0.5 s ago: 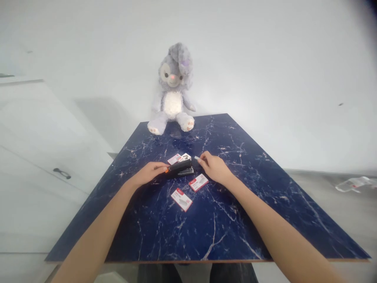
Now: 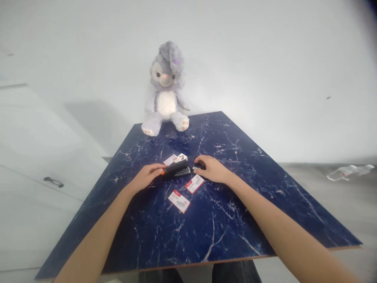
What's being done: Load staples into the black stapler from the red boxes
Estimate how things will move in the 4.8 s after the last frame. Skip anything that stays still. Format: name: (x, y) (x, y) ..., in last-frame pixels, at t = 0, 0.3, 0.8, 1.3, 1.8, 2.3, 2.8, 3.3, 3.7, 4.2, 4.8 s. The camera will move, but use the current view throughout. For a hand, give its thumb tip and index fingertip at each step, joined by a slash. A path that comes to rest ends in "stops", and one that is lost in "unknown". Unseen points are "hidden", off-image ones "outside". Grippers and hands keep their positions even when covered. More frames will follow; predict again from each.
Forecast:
black stapler with orange button: (176, 168) (174, 170) (174, 168) (173, 165) (169, 164) (161, 164) (164, 168) (173, 172) stops
strip of silver staples: (194, 168) (189, 171) (187, 171) hidden hidden hidden (196, 175) (188, 171) (190, 168) (192, 163) (189, 163)
left hand: (163, 169)/(167, 167) (168, 174)/(170, 167) (169, 173)/(170, 168) (167, 172)/(169, 165) (160, 169)/(163, 164) (152, 168)/(154, 162) (158, 173)/(159, 167) (167, 178)/(169, 171) stops
right hand: (195, 170)/(194, 164) (189, 171)/(188, 168) (187, 173)/(189, 170) (186, 172)/(187, 172) (186, 165)/(187, 167) (195, 175)/(193, 172) (199, 175)/(197, 175) (193, 171)/(190, 171) (193, 167)/(191, 168) (196, 162)/(192, 161) (194, 162)/(189, 163)

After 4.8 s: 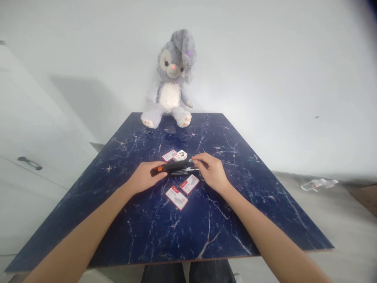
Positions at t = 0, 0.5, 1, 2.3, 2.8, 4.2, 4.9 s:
strip of silver staples: (191, 160) hidden hidden (191, 167) (190, 170) hidden hidden
right hand: (197, 161)/(192, 161) (194, 169)/(189, 171) (194, 169)/(190, 170) (195, 169)/(194, 169) (194, 170)/(191, 164) (194, 165)/(191, 164) (192, 169)/(189, 168)

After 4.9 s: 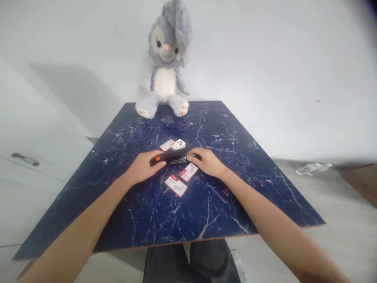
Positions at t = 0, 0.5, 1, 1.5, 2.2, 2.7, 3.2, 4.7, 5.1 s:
left hand: (164, 163)/(166, 157) (164, 165)/(165, 153) (164, 166)/(163, 145) (165, 166)/(160, 140) (165, 167)/(161, 142) (166, 167)/(163, 146) (165, 167)/(166, 148) (167, 163)/(165, 145) (172, 163)/(174, 151)
right hand: (189, 158)/(186, 157) (191, 154)/(190, 151) (197, 152)/(201, 142) (193, 159)/(197, 154) (195, 158)/(199, 165) (193, 163)/(197, 170) (192, 165)/(195, 173) (186, 162)/(181, 158) (187, 162)/(184, 155)

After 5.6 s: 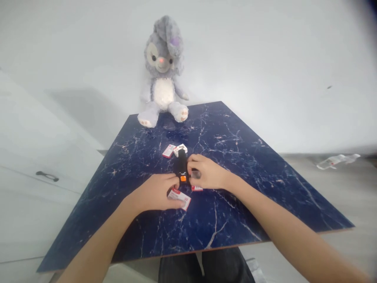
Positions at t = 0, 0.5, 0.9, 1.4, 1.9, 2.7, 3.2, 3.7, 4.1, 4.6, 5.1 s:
black stapler with orange button: (183, 168) (183, 168) (183, 168) (183, 168) (183, 168) (183, 168) (181, 169) (191, 166) stops
red and white staple box: (197, 182) (196, 179) (197, 179) (195, 168) (195, 171) (169, 179) (171, 178) (177, 176) (176, 168) (175, 169) (178, 172)
red and white staple box: (180, 198) (171, 178) (176, 178) (175, 181) (175, 181) hidden hidden hidden hidden hidden hidden
red and white staple box: (169, 151) (169, 151) (169, 151) (170, 149) (161, 158) hidden hidden hidden hidden hidden hidden
small white box with black print: (181, 149) (181, 149) (181, 149) (181, 149) (181, 149) (181, 149) (181, 149) (177, 151) (176, 153) (175, 155) (178, 159)
left hand: (182, 201)/(177, 191) (174, 187)/(177, 168) (181, 188)/(180, 160) (170, 159)/(170, 153) (155, 154)/(160, 153) (176, 191)/(175, 157) (178, 193)/(181, 162) (186, 193)/(183, 161) (180, 183)/(167, 147) (180, 183)/(168, 149) (185, 188)/(178, 152)
right hand: (192, 179)/(192, 175) (191, 191)/(191, 178) (197, 189)/(192, 175) (195, 173)/(193, 168) (195, 172)/(194, 168) (173, 188)/(171, 176) (190, 162)/(186, 163) (184, 139)/(181, 143) (183, 139)/(178, 144) (181, 139)/(175, 149) (182, 139)/(176, 153)

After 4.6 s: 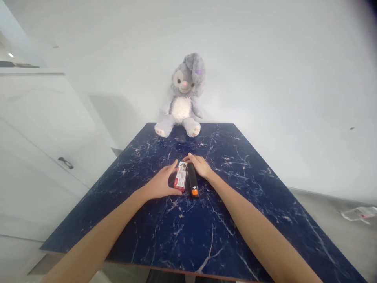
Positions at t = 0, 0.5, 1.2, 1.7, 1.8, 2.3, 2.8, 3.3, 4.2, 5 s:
black stapler with orange button: (192, 180) (192, 180) (192, 180) (192, 180) (192, 180) (242, 182) (262, 170) (260, 163) (255, 162) (255, 162)
red and white staple box: (180, 178) (183, 182) (182, 181) (195, 180) (198, 180) (222, 174) (244, 166) (242, 161) stops
small white box with black print: (183, 166) (185, 169) (196, 182) (196, 182) (196, 182) (235, 175) (252, 161) (246, 155) (239, 153) (239, 153)
left hand: (182, 194)/(176, 159) (186, 200)/(185, 164) (181, 198)/(182, 166) unknown
right hand: (190, 152)/(183, 160) (191, 152)/(183, 164) (209, 151)/(202, 159) (218, 161)/(210, 167) (224, 163)/(215, 169) (238, 200)/(238, 183) (260, 183)/(259, 172) (266, 179)/(265, 166) (276, 187)/(281, 167) (264, 189)/(256, 185)

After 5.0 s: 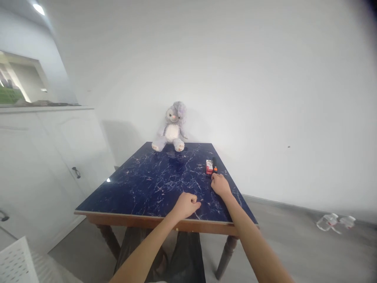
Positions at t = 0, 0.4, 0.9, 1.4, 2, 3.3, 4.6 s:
black stapler with orange button: (215, 165) (215, 165) (215, 165) (215, 165) (215, 165) (212, 163) (157, 160)
red and white staple box: (209, 167) (209, 167) (209, 167) (209, 167) (209, 167) (209, 167) (154, 167)
small white box with black print: (209, 162) (209, 162) (209, 162) (209, 162) (209, 162) (209, 162) (155, 163)
left hand: (199, 202)/(189, 206) (196, 198)/(193, 204) (180, 178)/(178, 182) (181, 173)/(180, 178) (180, 171)/(177, 175) (148, 161)/(145, 167) (154, 171)/(154, 161)
right hand: (214, 180)/(211, 179) (197, 180)/(196, 181) (184, 173)/(184, 176) (182, 167)/(183, 172) (183, 168)/(180, 168) (210, 165)/(211, 167) (155, 165)/(157, 165)

